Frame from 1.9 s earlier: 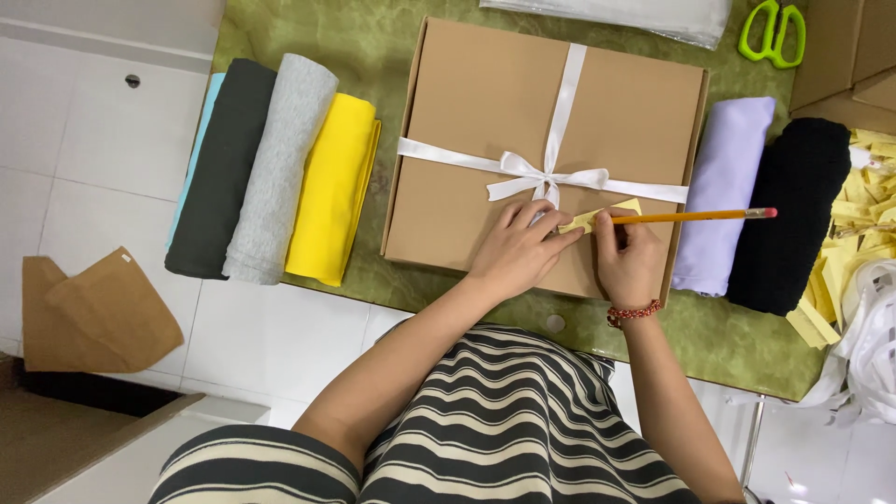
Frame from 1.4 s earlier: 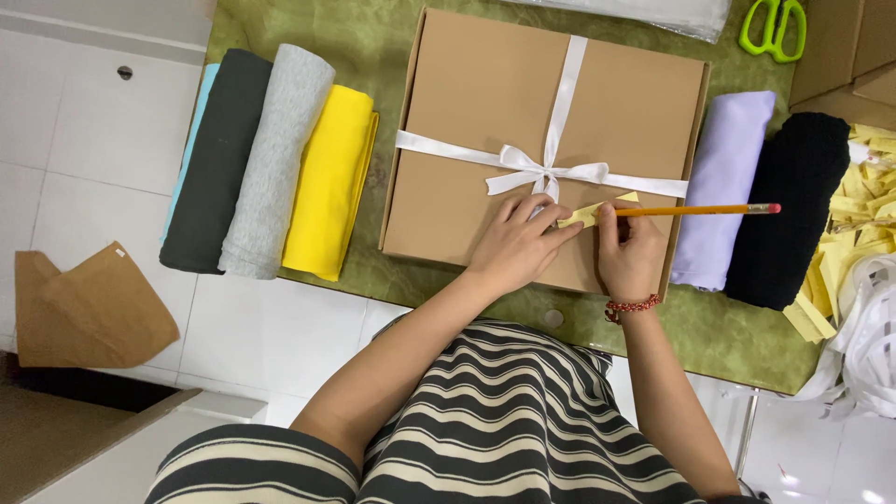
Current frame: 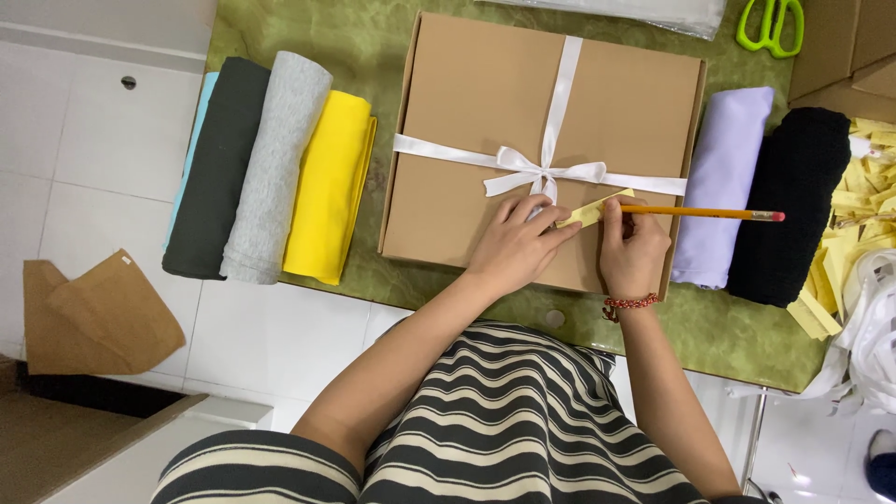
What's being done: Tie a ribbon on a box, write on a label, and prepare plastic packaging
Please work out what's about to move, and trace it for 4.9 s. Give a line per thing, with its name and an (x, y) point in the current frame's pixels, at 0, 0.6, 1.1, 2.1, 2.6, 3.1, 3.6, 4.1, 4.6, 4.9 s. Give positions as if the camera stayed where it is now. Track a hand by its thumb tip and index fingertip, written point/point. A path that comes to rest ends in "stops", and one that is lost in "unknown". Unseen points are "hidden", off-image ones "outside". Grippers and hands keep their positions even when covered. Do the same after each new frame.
orange pencil: (696, 213) (691, 213) (711, 200) (701, 198) (707, 199) (708, 205) (717, 196) (718, 198) (714, 208) (716, 205)
left hand: (556, 241)/(571, 230) (556, 240)/(570, 232) (555, 238)/(570, 233) (576, 228)/(588, 221) stops
right hand: (613, 202)/(610, 204) (613, 201)/(609, 203) (622, 196)/(617, 204) (619, 197)/(622, 213) (622, 193)/(620, 206) (626, 196)/(620, 200) (634, 198)/(631, 199) (634, 194)/(631, 194) stops

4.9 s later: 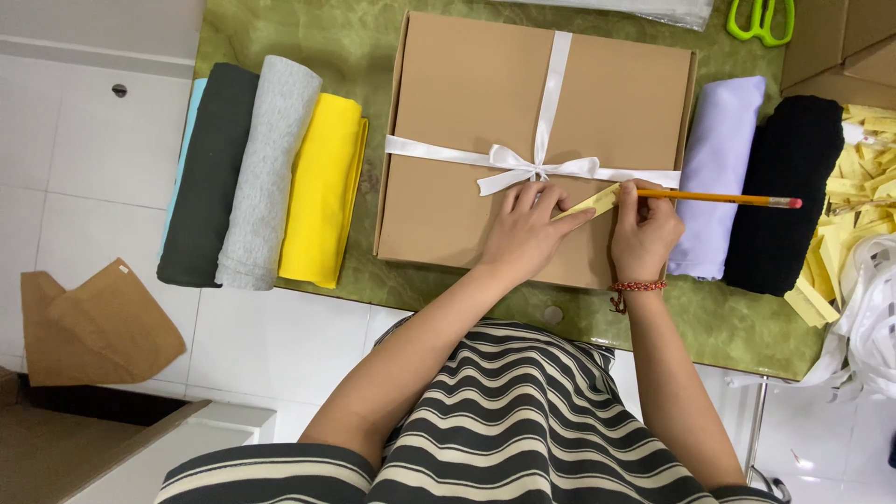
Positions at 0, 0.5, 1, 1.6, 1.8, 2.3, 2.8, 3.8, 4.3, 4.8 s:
orange pencil: (710, 197) (734, 207) (738, 230) (671, 223) (657, 213) (652, 216) (667, 210) (670, 207) (674, 208) (680, 207)
left hand: (567, 225)/(580, 218) (569, 229)/(582, 219) (563, 225)/(582, 209) (550, 228)/(554, 216) (550, 226)/(553, 217) (551, 227)/(552, 217) (550, 228)/(550, 213) (551, 228)/(555, 220) stops
right hand: (628, 183)/(625, 186) (647, 183)/(636, 184) (662, 198)/(649, 197) (586, 212)/(580, 217) (576, 216)/(571, 223) (575, 215)/(570, 224) (584, 215)/(580, 223) (590, 215)/(586, 221) (595, 214)/(591, 216) (598, 212)/(591, 217)

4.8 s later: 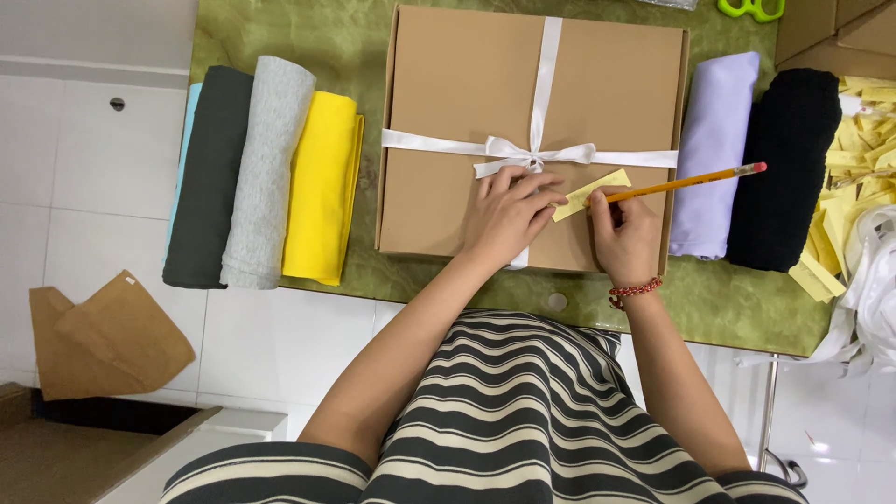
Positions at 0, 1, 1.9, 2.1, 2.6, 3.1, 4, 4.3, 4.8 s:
orange pencil: (679, 183) (685, 185) (693, 179) (692, 183) (694, 185) (709, 181) (706, 179) (712, 181) (715, 177)
right hand: (598, 194)/(591, 200) (603, 188)/(598, 194) (610, 189)/(603, 192) (611, 188)/(604, 191) (612, 185)/(604, 190) (620, 183)/(613, 191) (621, 183)/(617, 187) (625, 183)/(620, 187) (631, 180)/(624, 184)

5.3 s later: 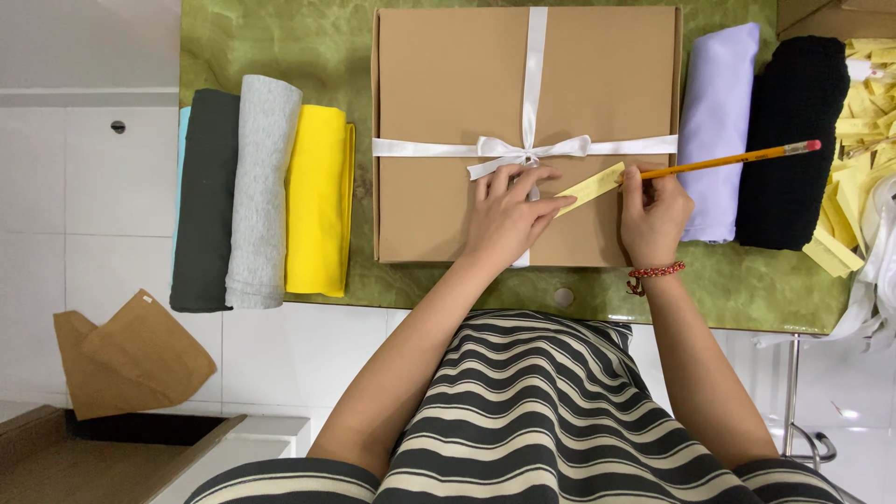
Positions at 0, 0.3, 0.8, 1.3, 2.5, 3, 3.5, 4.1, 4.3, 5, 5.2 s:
orange pencil: (720, 161) (715, 166) (728, 156) (729, 160) (797, 250) (819, 237) (799, 254) stops
yellow paper label: (589, 188) (589, 187) (590, 187) (588, 188) (572, 197) (578, 201) (578, 204) (619, 114) (581, 121) (552, 135) outside
left hand: (553, 213)/(568, 204) (553, 213)/(566, 203) (554, 212)/(566, 203) (553, 212)/(567, 204) (569, 216)/(578, 210) (568, 209)/(567, 201) (556, 209)/(559, 205) (532, 192)/(532, 165) (508, 183)/(507, 160) (495, 182)/(492, 159) (460, 183)/(457, 161)
right hand: (632, 170)/(627, 173) (627, 169)/(622, 174) (637, 163)/(635, 164) (643, 165)/(637, 168) (763, 277)/(768, 286) (788, 245)/(803, 242) (619, 214)/(639, 193) (665, 106)/(678, 87) (620, 103)/(628, 87) (586, 119)/(599, 107) (641, 142)/(659, 121)

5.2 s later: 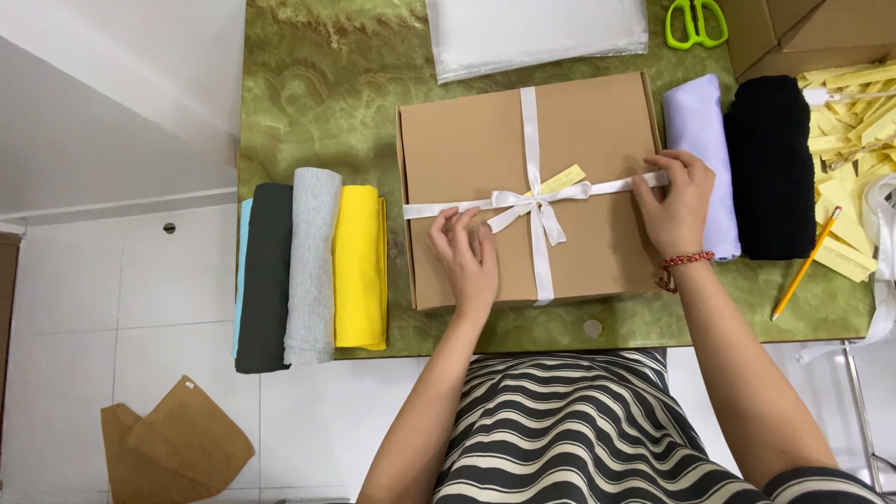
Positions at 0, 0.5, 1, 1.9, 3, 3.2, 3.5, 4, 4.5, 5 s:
cardboard box with white ribbon: (533, 192) (537, 191) (541, 194) (413, 107) (284, 43) (284, 35) (289, 41) stops
left hand: (484, 231)/(480, 213) (434, 256)/(404, 228) (421, 248)/(414, 256) (195, 205)/(250, 199) (170, 109)/(181, 126) (172, 103)/(179, 117) (196, 116)/(175, 125) (358, 168)/(350, 123) (482, 246)/(475, 216) (502, 243)/(479, 216)
right hand: (636, 179)/(647, 159) (662, 227)/(660, 228) (673, 216)/(663, 218) (581, 140)/(568, 128) (369, 62)/(389, 60) (362, 50)/(382, 47) (368, 35)/(410, 85) (492, 192)/(493, 172) (607, 237)/(609, 214) (596, 230)/(602, 203)

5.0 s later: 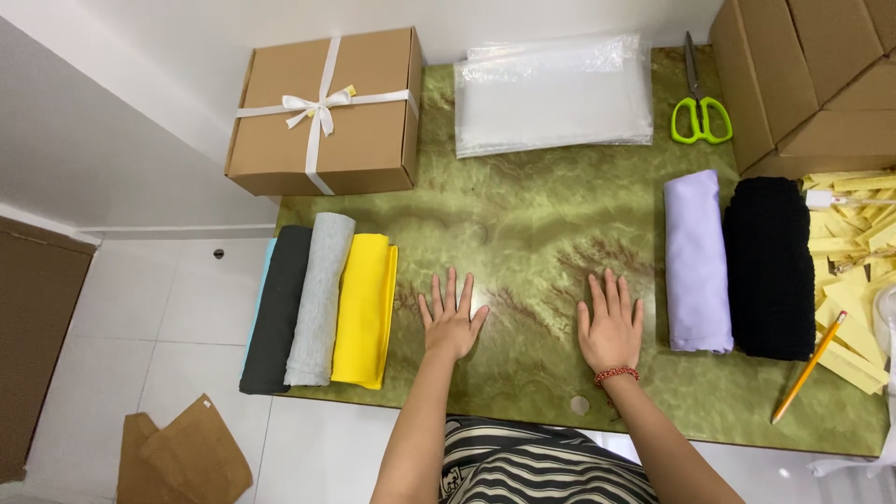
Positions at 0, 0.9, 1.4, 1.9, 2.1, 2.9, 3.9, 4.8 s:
clear plastic bag: hidden (558, 96) (553, 108) (534, 198) (534, 210) (530, 220) (557, 219) (538, 211)
left hand: (487, 306)/(470, 277) (464, 151)/(455, 157) (479, 161)/(470, 160) (470, 264)/(463, 270) (470, 274)/(461, 280) (450, 222)/(451, 231) (447, 155)/(453, 166) (500, 195)/(496, 186)
right hand: (581, 302)/(590, 277) (563, 212)/(576, 188) (567, 211)/(579, 193) (576, 259)/(577, 247) (580, 273)/(581, 258) (562, 287)/(560, 267) (568, 295)/(575, 286) (568, 305)/(579, 295)

